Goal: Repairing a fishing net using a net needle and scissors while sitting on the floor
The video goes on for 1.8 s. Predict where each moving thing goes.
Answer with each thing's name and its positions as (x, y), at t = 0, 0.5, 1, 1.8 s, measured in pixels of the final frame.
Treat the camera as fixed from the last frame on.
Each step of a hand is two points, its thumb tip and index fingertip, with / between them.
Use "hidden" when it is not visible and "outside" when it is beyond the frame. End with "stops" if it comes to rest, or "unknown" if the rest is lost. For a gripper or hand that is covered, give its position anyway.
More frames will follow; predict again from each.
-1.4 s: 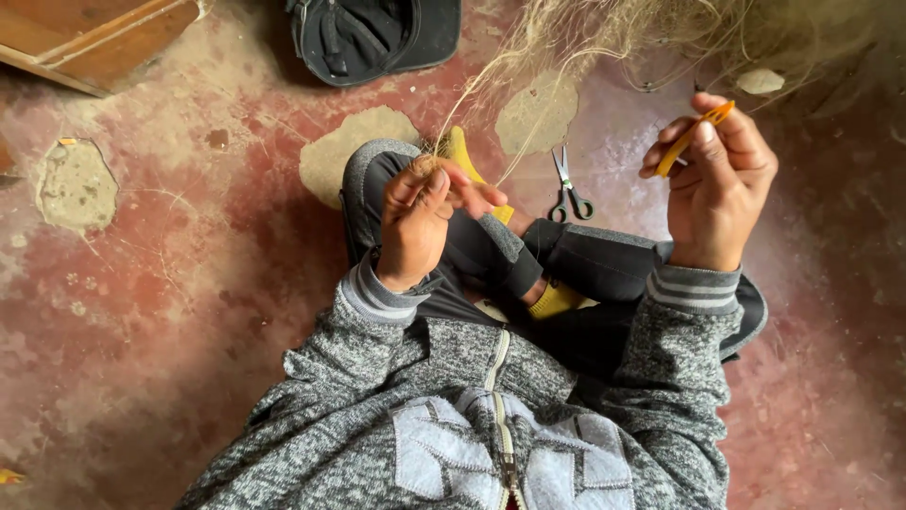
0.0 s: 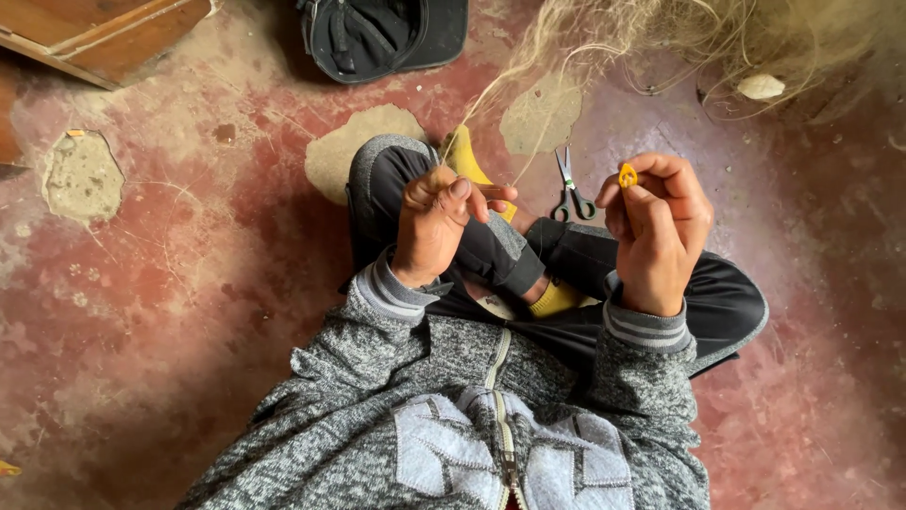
orange net needle: (627, 180) (552, 200) (597, 187) (616, 183)
tan fishing net: (644, 38) (657, 41) (673, 47) (669, 53)
left hand: (464, 182)/(456, 213) (475, 191)/(484, 174) (486, 201)/(495, 187) (476, 209)/(492, 182)
right hand: (629, 191)/(624, 163) (556, 199)/(547, 197) (590, 186)/(585, 180) (603, 173)/(601, 164)

